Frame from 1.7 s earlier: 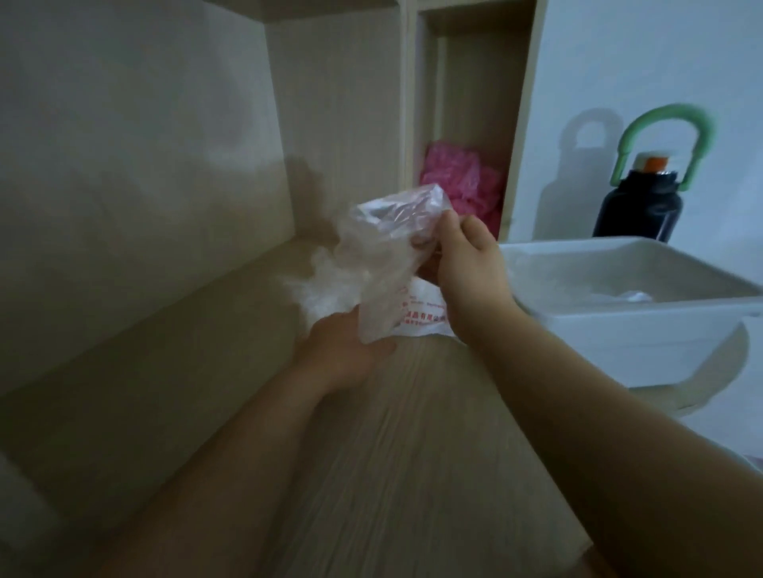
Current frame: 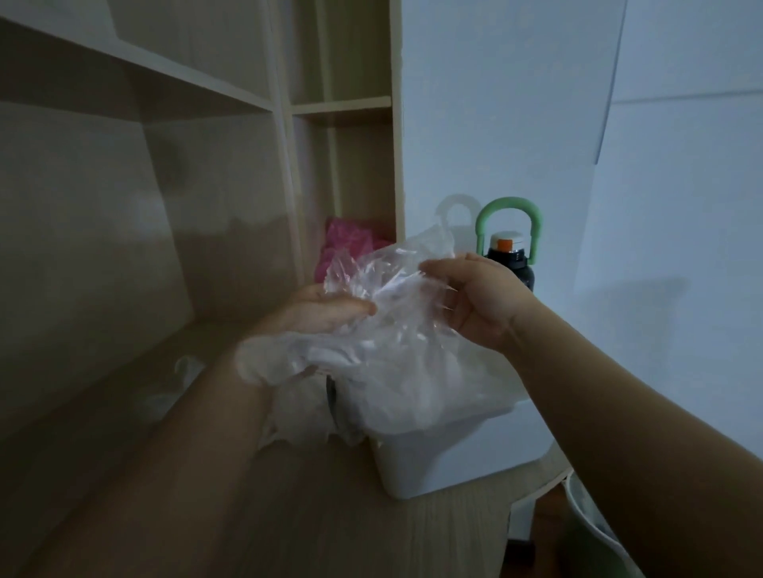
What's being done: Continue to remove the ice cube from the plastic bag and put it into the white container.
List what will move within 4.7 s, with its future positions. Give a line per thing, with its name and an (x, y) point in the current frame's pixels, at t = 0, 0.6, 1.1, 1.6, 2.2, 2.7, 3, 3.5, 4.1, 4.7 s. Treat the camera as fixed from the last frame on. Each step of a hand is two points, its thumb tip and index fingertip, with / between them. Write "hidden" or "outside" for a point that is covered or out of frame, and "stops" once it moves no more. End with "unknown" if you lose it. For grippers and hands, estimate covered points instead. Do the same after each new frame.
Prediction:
clear plastic glove: (387, 340) (423, 354) (434, 396) (407, 360) (399, 325) (457, 375) (447, 394) (435, 388) hidden hidden
bunch of clear plastic gloves: (179, 393) (179, 393) (179, 393) (179, 393) (179, 393) (179, 393) (179, 393) (179, 393) (179, 393) (210, 399)
left hand: (376, 310)/(374, 312) (361, 278)/(349, 294) (438, 409)/(426, 388) (432, 309)/(435, 310) (336, 274)/(334, 263) (433, 398)/(439, 399) (437, 403)/(441, 394) (428, 388)/(401, 400) (200, 396)/(211, 379) (235, 435)/(235, 420)
right hand: (416, 264)/(416, 256) (494, 321)/(491, 313) (454, 371)/(444, 346) (433, 316)/(431, 296) (452, 306)/(459, 304) (502, 331)/(501, 313) (456, 393)/(439, 373) (448, 380)/(450, 341) (237, 377)/(239, 370) (261, 441)/(264, 399)

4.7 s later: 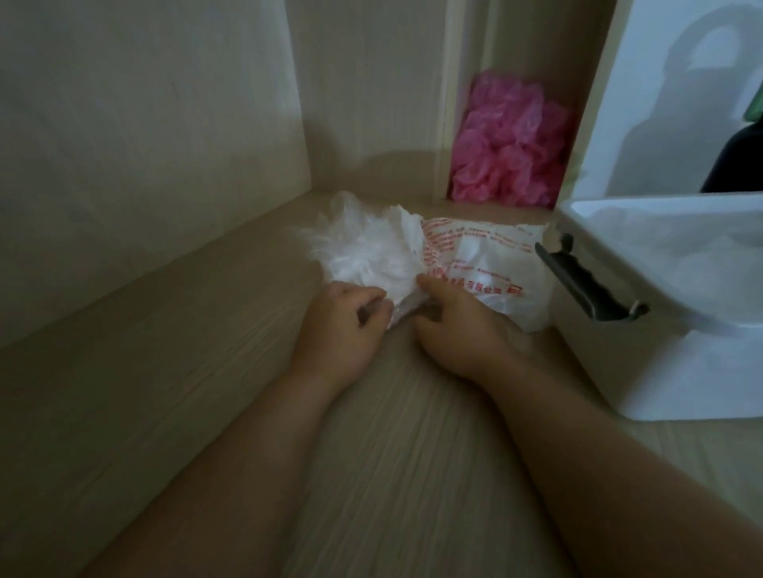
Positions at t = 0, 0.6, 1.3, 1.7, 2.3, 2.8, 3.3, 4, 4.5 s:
clear plastic glove: hidden hidden (418, 275) (431, 259) (378, 247) (568, 137) outside outside hidden
left hand: (386, 300)/(382, 285) (367, 308)/(367, 305) (387, 298)/(399, 287) (324, 236)/(387, 257) (371, 260)/(368, 247) (448, 121)/(450, 152) outside (745, 215)/(730, 221) (376, 279)/(358, 253)
right hand: (415, 313)/(415, 269) (422, 315)/(417, 270) (430, 269)/(421, 293) (460, 255)/(418, 242) (468, 192)/(434, 217) (693, 109)/(704, 116) outside (755, 221)/(733, 192) (456, 232)/(439, 217)

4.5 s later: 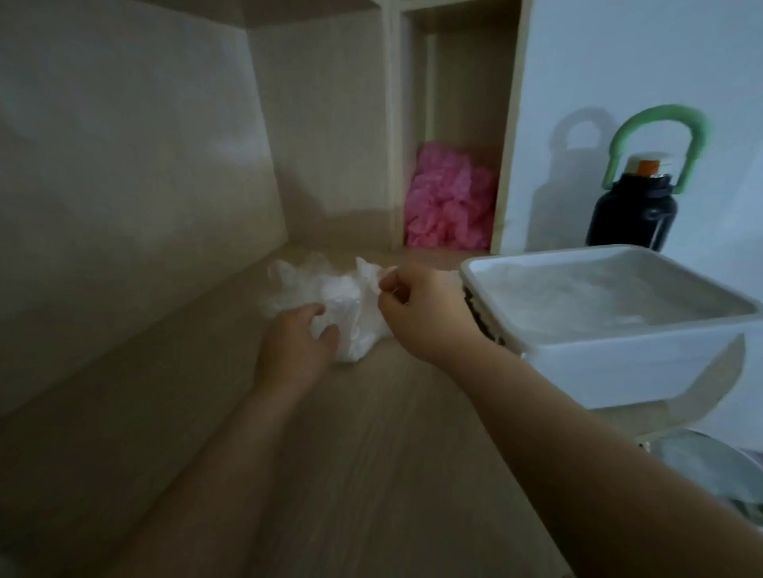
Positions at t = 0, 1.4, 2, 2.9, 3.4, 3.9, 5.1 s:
clear plastic glove: hidden (370, 315) (472, 214) (600, 279) (570, 316) hidden hidden
bunch of clear plastic gloves: (324, 300) (324, 300) (324, 300) (324, 300) (324, 300) (324, 300) (301, 301)
left hand: (336, 323)/(323, 303) (354, 331)/(358, 341) (460, 224)/(449, 217) (585, 275)/(580, 261) (550, 335)/(535, 326) (475, 245)/(481, 240) (344, 335)/(339, 318)
right hand: (385, 290)/(376, 278) (382, 285)/(375, 293) (518, 199)/(497, 189) (623, 274)/(626, 278) (598, 328)/(574, 291) (544, 237)/(535, 238) (371, 268)/(366, 288)

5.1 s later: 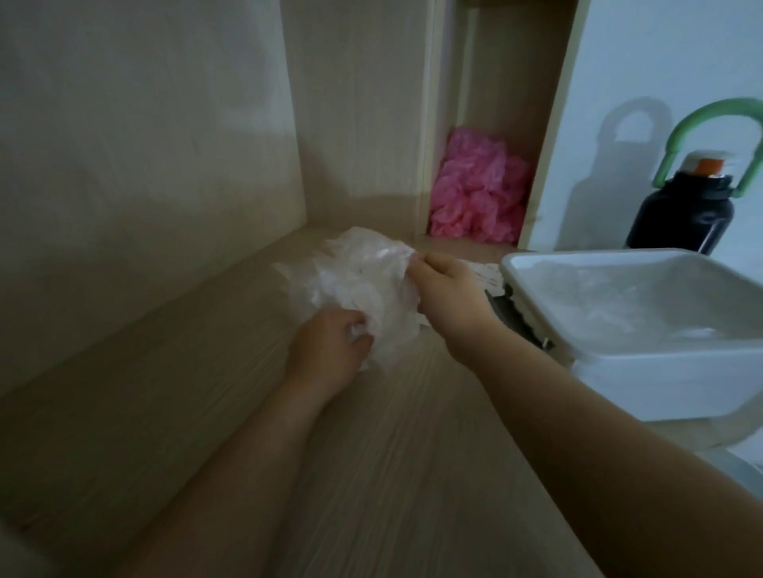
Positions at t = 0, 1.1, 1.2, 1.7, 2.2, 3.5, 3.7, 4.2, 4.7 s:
clear plastic glove: (379, 280) (507, 201) (523, 194) (683, 189) (634, 280) (585, 304) hidden hidden hidden
clear plastic glove: hidden hidden hidden hidden hidden hidden hidden (456, 390) (400, 324)
bunch of clear plastic gloves: (324, 288) (338, 306) stops
left hand: (368, 327)/(363, 309) (485, 245)/(489, 229) (480, 254)/(488, 243) (639, 176)/(609, 200) (607, 254)/(582, 261) (564, 231)/(577, 239) (485, 298)/(486, 286) (457, 364)/(463, 387) (398, 269)/(401, 259)
right hand: (406, 260)/(397, 280) (551, 202)/(540, 207) (576, 197)/(562, 197) (723, 187)/(725, 176) (713, 256)/(712, 244) (614, 244)/(600, 235) (549, 244)/(536, 234) (473, 342)/(463, 306) (459, 269)/(454, 285)

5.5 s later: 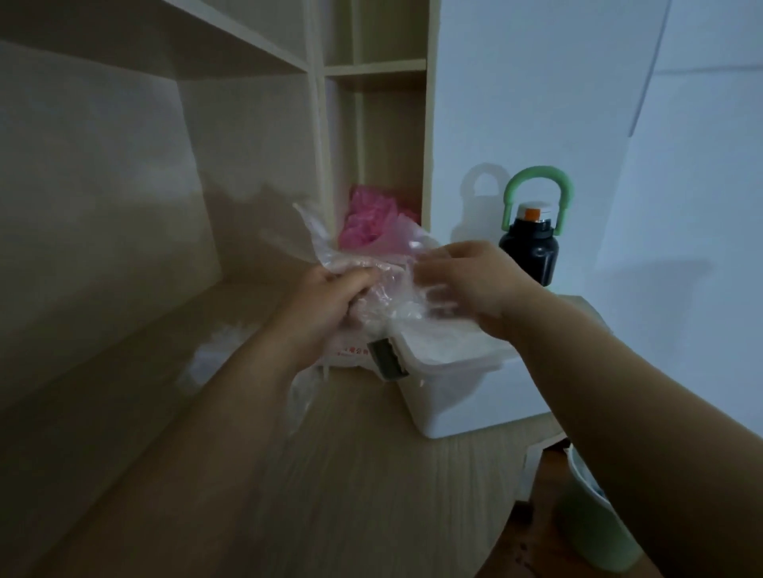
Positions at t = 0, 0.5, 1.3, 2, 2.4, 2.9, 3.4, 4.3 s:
clear plastic glove: (376, 280) (462, 322) (472, 342) hidden hidden hidden hidden hidden
clear plastic glove: hidden hidden hidden hidden (294, 470) (304, 407) (296, 345) (465, 326)
left hand: (376, 271)/(387, 276) (426, 264)/(417, 235) (447, 371)/(447, 347) (380, 305)/(389, 298) (314, 475)/(291, 404) (282, 371)/(292, 364) (234, 325)/(273, 310) (429, 270)/(438, 246)
right hand: (408, 267)/(414, 271) (523, 298)/(536, 302) (495, 355)/(477, 318) (410, 285)/(413, 283) (310, 423)/(312, 388) (308, 346)/(307, 362) (319, 348)/(319, 311) (515, 308)/(518, 253)

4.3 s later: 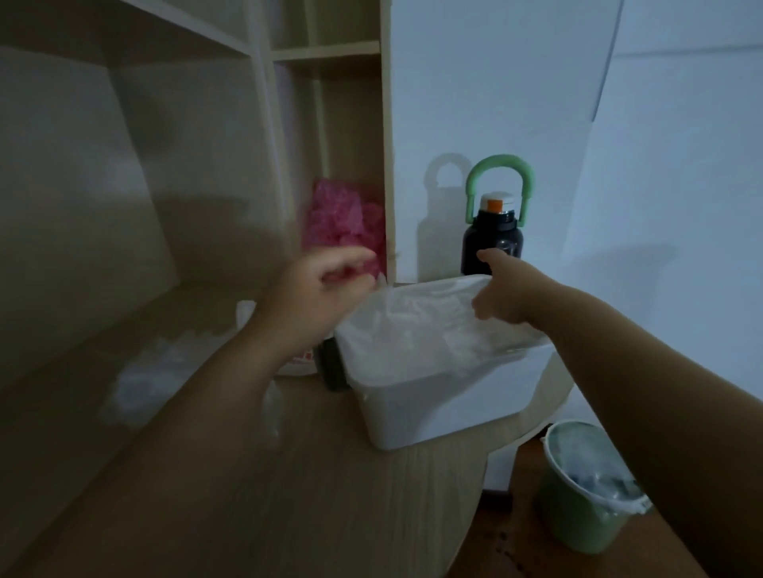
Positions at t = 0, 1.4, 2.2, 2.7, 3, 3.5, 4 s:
clear plastic glove: hidden hidden (266, 322) (324, 313) (421, 304) (446, 328) (435, 343)
left hand: (372, 272)/(380, 245) (325, 296)/(328, 282) (256, 294)/(260, 294) (261, 269)/(261, 275) (387, 261)/(383, 248) (338, 327)/(339, 347) (408, 370)/(419, 347)
right hand: (473, 307)/(477, 248) (359, 289)/(368, 283) (239, 365)/(276, 266) (379, 278)/(380, 288) (475, 292)/(481, 290) (461, 289)/(468, 256) (452, 353)/(438, 312)

